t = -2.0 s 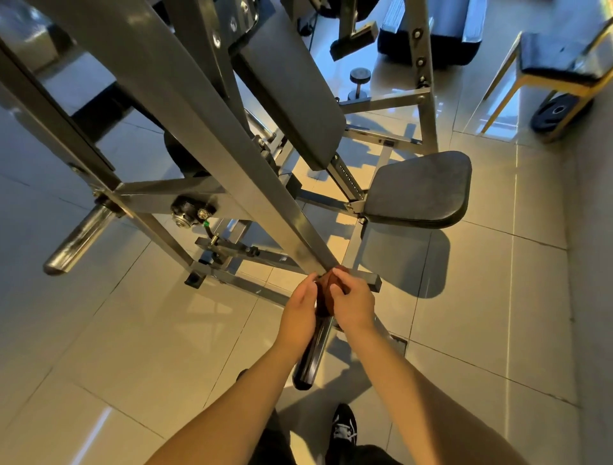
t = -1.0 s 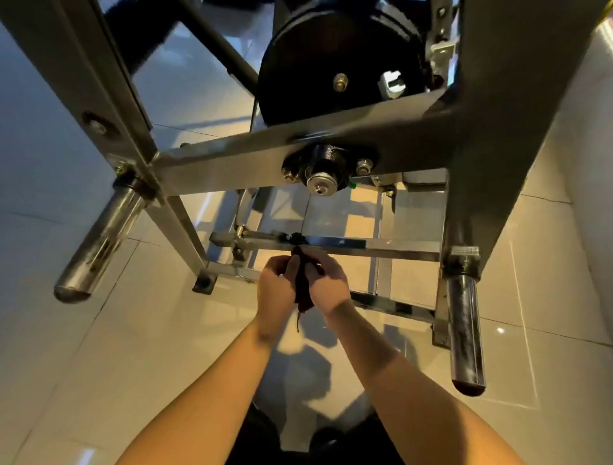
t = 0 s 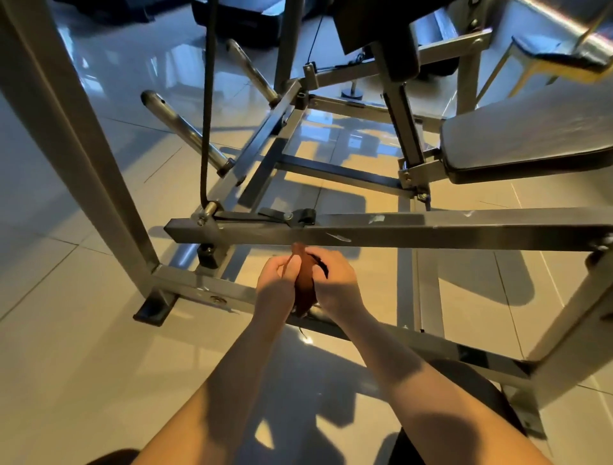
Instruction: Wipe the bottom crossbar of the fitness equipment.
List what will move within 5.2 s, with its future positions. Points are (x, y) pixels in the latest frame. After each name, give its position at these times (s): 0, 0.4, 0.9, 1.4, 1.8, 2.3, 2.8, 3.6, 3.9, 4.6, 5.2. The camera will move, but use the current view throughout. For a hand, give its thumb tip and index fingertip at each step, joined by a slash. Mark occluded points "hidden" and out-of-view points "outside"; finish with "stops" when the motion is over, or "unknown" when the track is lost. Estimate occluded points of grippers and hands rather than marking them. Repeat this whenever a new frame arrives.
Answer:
reddish-brown cleaning cloth: (304, 280) (319, 293) (412, 285) (437, 240) (453, 251) (503, 226) (534, 226) (540, 215) (524, 220) (557, 220) (496, 218)
left hand: (299, 253)/(299, 258) (298, 256)/(298, 253) (403, 246)/(415, 231) (426, 216)/(434, 205) (453, 216)/(471, 211) (451, 227)/(458, 215) (436, 223)/(441, 203) (461, 216)/(468, 207) (457, 217)/(463, 201) (435, 228)/(443, 209) (430, 217)/(440, 209)
right hand: (317, 265)/(306, 250) (338, 273)/(329, 261) (443, 263)/(425, 253) (457, 228)/(447, 212) (467, 240)/(467, 209) (498, 235)/(509, 203) (486, 223)/(487, 205) (504, 224)/(507, 196) (472, 224)/(471, 204) (503, 224)/(506, 206) (455, 225)/(443, 208)

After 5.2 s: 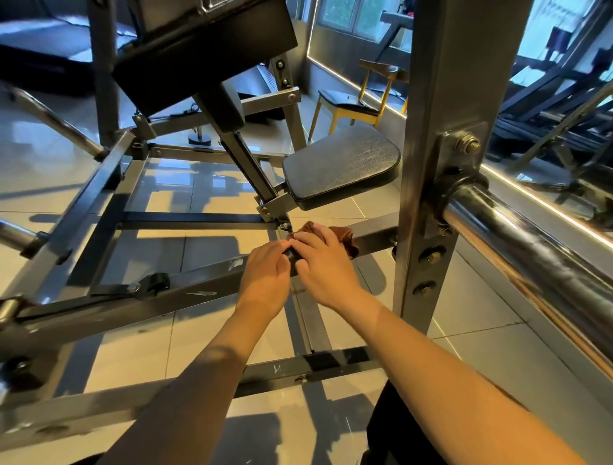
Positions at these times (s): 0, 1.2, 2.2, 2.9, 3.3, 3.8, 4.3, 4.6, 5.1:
reddish-brown cleaning cloth: (329, 239) (348, 234) (349, 236) (277, 273) (303, 269) (273, 261) (270, 263) (282, 264) (287, 261)
left hand: (281, 251)/(288, 241) (297, 250)/(300, 236) (279, 267)/(278, 246) (259, 276)/(259, 249) (310, 265)/(307, 235) (279, 268)/(275, 244) (271, 265)/(268, 247) (280, 260)/(278, 241) (285, 259)/(284, 241)
right hand: (301, 253)/(289, 240) (313, 243)/(303, 236) (323, 256)/(314, 230) (268, 273)/(252, 257) (312, 256)/(301, 242) (309, 263)/(301, 241) stops

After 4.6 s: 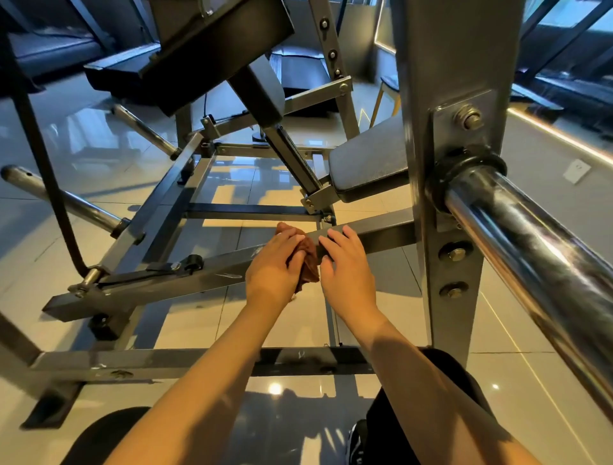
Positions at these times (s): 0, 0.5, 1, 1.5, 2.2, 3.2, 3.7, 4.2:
reddish-brown cleaning cloth: (301, 253) (306, 251) (296, 289) (278, 294) (323, 244) (276, 240) (248, 253) (248, 251)
left hand: (298, 249)/(298, 231) (303, 248)/(304, 231) (289, 261)/(293, 246) (262, 271)/(270, 252) (325, 244)/(327, 222) (292, 253)/(293, 236) (251, 256)/(254, 243) (250, 247)/(256, 238)
right hand: (327, 253)/(323, 233) (328, 255)/(322, 233) (304, 267)/(297, 247) (287, 262)/(273, 247) (345, 244)/(337, 227) (300, 244)/(292, 236) (286, 255)/(281, 242) (279, 255)/(277, 245)

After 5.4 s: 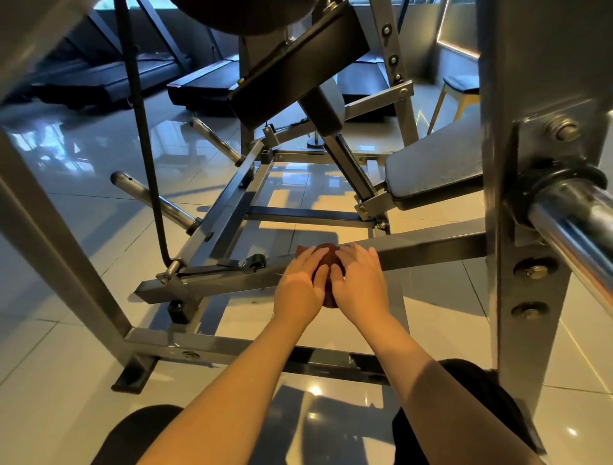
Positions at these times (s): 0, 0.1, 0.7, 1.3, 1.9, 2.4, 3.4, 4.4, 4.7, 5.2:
reddish-brown cleaning cloth: (325, 267) (317, 268) (300, 262) (320, 256) (324, 266) (311, 310) (263, 286) (295, 287) stops
left hand: (323, 267)/(324, 248) (312, 263)/(310, 248) (296, 262)/(296, 251) (318, 248)/(319, 240) (320, 266)/(322, 251) (300, 286)/(293, 269) (264, 282)/(250, 270) (296, 280)/(287, 268) stops
right hand: (334, 260)/(336, 247) (332, 262)/(333, 249) (337, 262)/(338, 248) (344, 262)/(343, 248) (338, 266)/(336, 248) (309, 289)/(308, 270) (297, 272)/(292, 259) (308, 273)/(302, 257) (314, 273)/(310, 252) (315, 272)/(311, 251)

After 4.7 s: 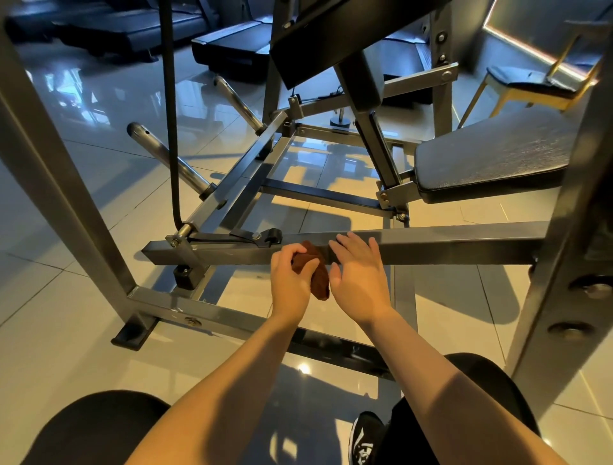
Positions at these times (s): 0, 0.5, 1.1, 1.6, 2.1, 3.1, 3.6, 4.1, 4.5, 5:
reddish-brown cleaning cloth: (312, 268) (311, 268) (318, 276) (327, 267) (329, 263) (314, 271) (269, 273) (225, 281) (201, 271) (233, 252)
left hand: (314, 259)/(305, 247) (313, 261)/(304, 250) (318, 262)/(310, 252) (334, 258)/(328, 248) (330, 250)/(324, 235) (307, 256)/(304, 239) (254, 261)/(254, 243) (213, 269)/(212, 254) (193, 260)/(190, 246) (241, 259)/(237, 245)
right hand: (335, 257)/(333, 234) (336, 255)/(334, 233) (332, 255)/(330, 232) (340, 252)/(336, 233) (342, 254)/(340, 233) (328, 269)/(326, 248) (275, 271)/(277, 246) (232, 271)/(220, 255) (236, 262)/(232, 240) (243, 262)/(239, 240)

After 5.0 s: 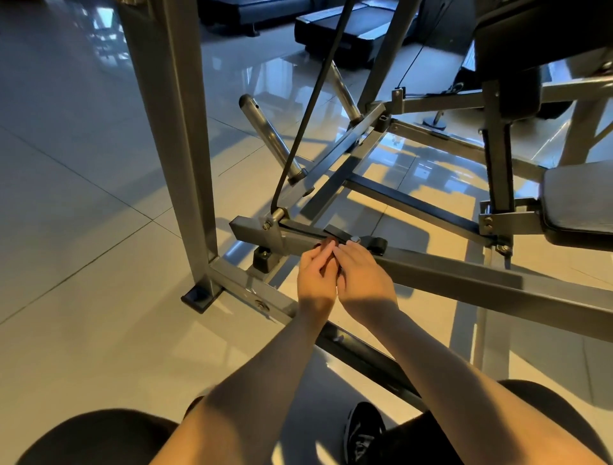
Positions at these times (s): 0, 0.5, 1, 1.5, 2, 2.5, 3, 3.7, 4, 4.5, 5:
reddish-brown cleaning cloth: (327, 251) (325, 268) (321, 268) (316, 267) (317, 254) (274, 310) (224, 296) (250, 309) (251, 309) (250, 319) (253, 316)
left hand: (335, 262)/(331, 245) (336, 272)/(333, 258) (321, 261)/(319, 250) (315, 259)/(313, 248) (312, 251)/(314, 235) (267, 295)/(271, 283) (224, 291)/(218, 280) (239, 303)/(239, 293) (242, 304)/(245, 297) (245, 312)/(248, 306) (245, 309)/(252, 301)
right hand: (338, 266)/(337, 240) (333, 271)/(336, 242) (335, 279)/(337, 254) (337, 268)/(335, 249) (328, 268)/(329, 241) (278, 305)/(276, 287) (265, 296)/(264, 286) (259, 319)/(258, 303) (263, 315)/(257, 307) (265, 318)/(263, 303) (263, 322)/(258, 310)

